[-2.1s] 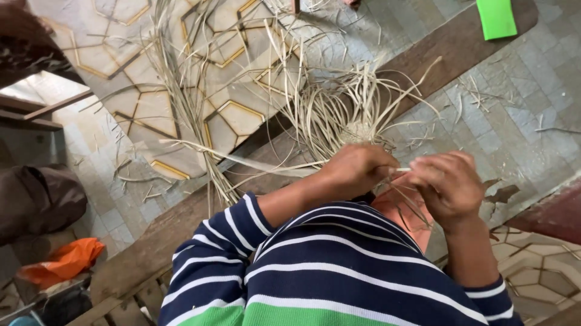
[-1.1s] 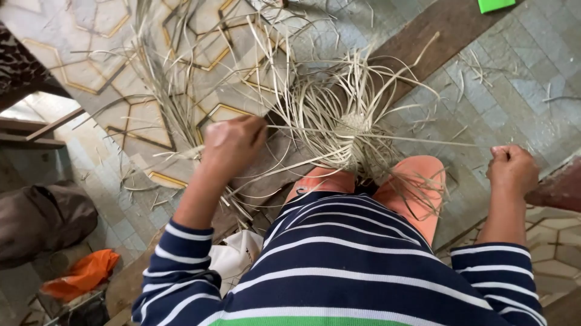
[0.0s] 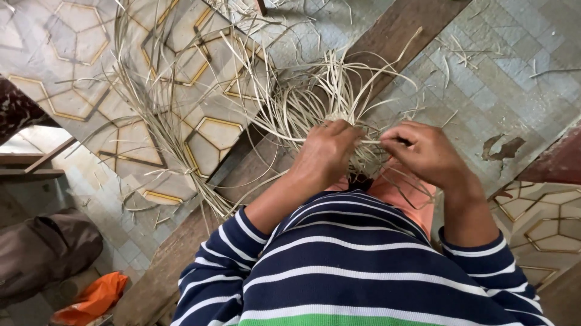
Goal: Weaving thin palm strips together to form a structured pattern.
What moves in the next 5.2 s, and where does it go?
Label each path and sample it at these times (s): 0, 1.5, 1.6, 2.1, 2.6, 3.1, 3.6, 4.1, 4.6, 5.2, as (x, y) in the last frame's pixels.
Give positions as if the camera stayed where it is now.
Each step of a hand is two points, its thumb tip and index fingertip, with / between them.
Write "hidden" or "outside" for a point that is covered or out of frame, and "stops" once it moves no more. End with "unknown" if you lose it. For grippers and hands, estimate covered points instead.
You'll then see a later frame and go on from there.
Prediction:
partly woven palm piece with long loose ends: (343, 118) (343, 118) (343, 118) (340, 129) (332, 138) (329, 142) (326, 146) stops
single thin palm strip: (370, 142) (363, 141) (361, 133) (352, 129) hidden hidden hidden hidden hidden hidden
left hand: (358, 141)/(362, 137) (354, 146)/(353, 137) (350, 136)/(349, 121) (346, 124)/(337, 135) (333, 136)/(319, 151) (326, 141)/(320, 155) (323, 158)/(311, 164) (322, 161)/(313, 167) (325, 164)/(322, 164) (326, 163)/(321, 165)
right hand: (380, 143)/(380, 143) (369, 145)/(366, 144) (367, 138)/(369, 135) (354, 130)/(359, 125) (338, 143)/(345, 140) (334, 145)/(341, 144) (329, 149)/(336, 148) (328, 153)/(335, 149) stops

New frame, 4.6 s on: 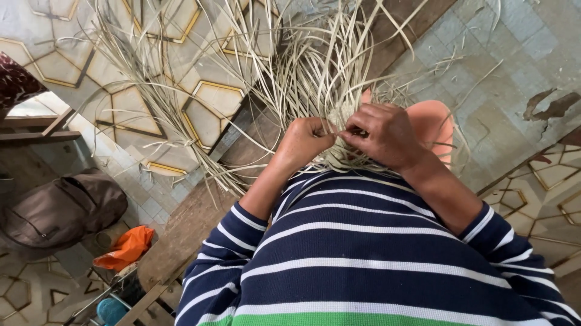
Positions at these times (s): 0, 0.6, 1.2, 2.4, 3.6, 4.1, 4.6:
partly woven palm piece with long loose ends: (340, 120) (342, 117) (341, 116) (343, 120) (344, 123) (346, 125) (354, 125)
right hand: (342, 133)/(350, 129) (346, 130)/(350, 129) (347, 143)/(346, 130) (348, 133)/(341, 132) (348, 137)/(344, 130) (351, 137)/(350, 127) (361, 139)/(362, 131)

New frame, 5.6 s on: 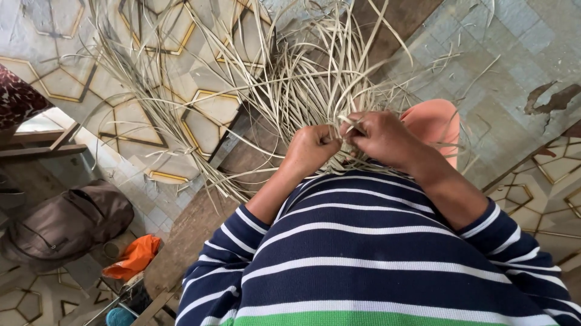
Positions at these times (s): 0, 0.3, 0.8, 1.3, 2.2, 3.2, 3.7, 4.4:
left hand: (338, 148)/(334, 150) (336, 144)/(333, 149) (335, 145)/(334, 150) (340, 149)/(336, 154) (345, 147)/(342, 149) (342, 142)/(341, 143) (342, 144)/(332, 147) (337, 149)/(322, 152)
right hand: (347, 138)/(349, 137) (344, 135)/(353, 135) (347, 139)/(355, 140) (346, 136)/(357, 142) (343, 129)/(354, 129) (348, 148)/(352, 145) (359, 138)/(364, 134) (350, 141)/(360, 133)

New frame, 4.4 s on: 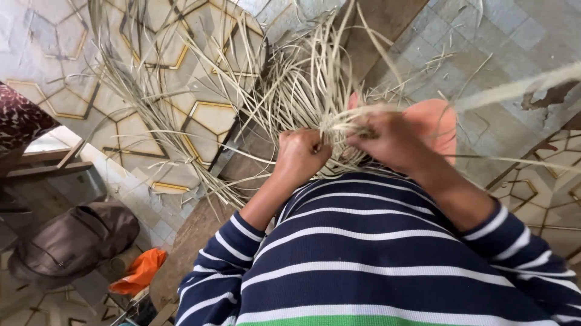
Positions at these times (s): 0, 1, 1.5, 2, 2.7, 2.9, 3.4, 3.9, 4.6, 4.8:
left hand: (330, 150)/(316, 154) (334, 145)/(322, 152) (335, 145)/(329, 145) (330, 142)/(323, 146) (331, 148)/(323, 148) (330, 145)/(322, 152) (337, 145)/(329, 152) (341, 157)/(332, 160) (336, 141)/(330, 146) (337, 140)/(327, 147)
right hand: (341, 141)/(350, 133) (335, 141)/(342, 138) (336, 158)/(338, 141) (336, 147)/(346, 148) (347, 139)/(353, 125) (343, 136)/(349, 123) (337, 136)/(336, 128) (329, 134)/(328, 126) (347, 148)/(367, 150) (345, 158)/(350, 150)

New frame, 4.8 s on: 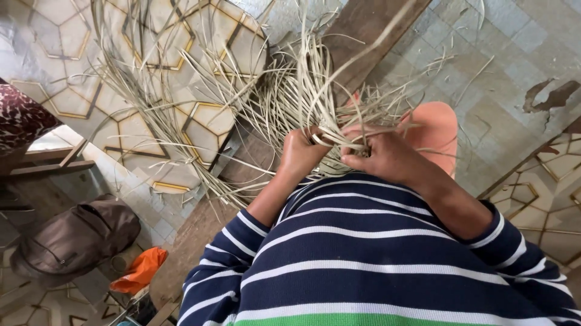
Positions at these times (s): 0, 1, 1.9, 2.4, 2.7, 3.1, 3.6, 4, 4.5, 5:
partly woven palm piece with long loose ends: (330, 131) (334, 129) (329, 126) (316, 118) (322, 119) (319, 127) (321, 124) (325, 120) (319, 136) (315, 140)
left hand: (336, 142)/(327, 149) (333, 142)/(328, 143) (262, 39)/(257, 29) (252, 82)/(251, 78) (307, 116)/(307, 115) (311, 132)/(312, 131) (320, 139)/(319, 135) (319, 135)/(318, 127) (311, 143)/(310, 140) (315, 160)/(316, 160)
right hand: (344, 160)/(348, 153) (392, 119)/(397, 94) (368, 161)/(370, 160) (465, 161)/(482, 136) (366, 117)/(362, 108) (323, 121)/(314, 73) (324, 129)/(312, 100) (333, 123)/(326, 86) (311, 135)/(312, 127) (311, 156)/(320, 149)

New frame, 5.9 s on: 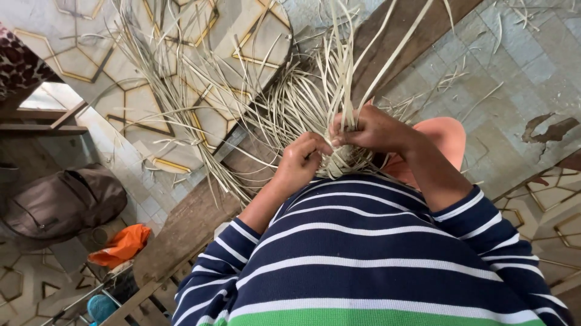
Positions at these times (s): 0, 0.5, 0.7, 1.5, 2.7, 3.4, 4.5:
partly woven palm piece with long loose ends: (340, 145) (346, 137) (345, 142) (347, 140) (345, 137) (347, 135) (345, 142)
left hand: (324, 152)/(330, 152) (333, 148)/(336, 149) (337, 147)/(340, 147) (338, 150)/(342, 150) (336, 149)/(340, 143) (341, 148)/(343, 142) (343, 149)/(339, 150)
right hand: (330, 145)/(337, 145) (335, 126)/(356, 109) (340, 140)/(340, 140) (349, 163)/(354, 159) (345, 165)/(356, 170) (353, 167)/(352, 165) (336, 137)/(343, 133)

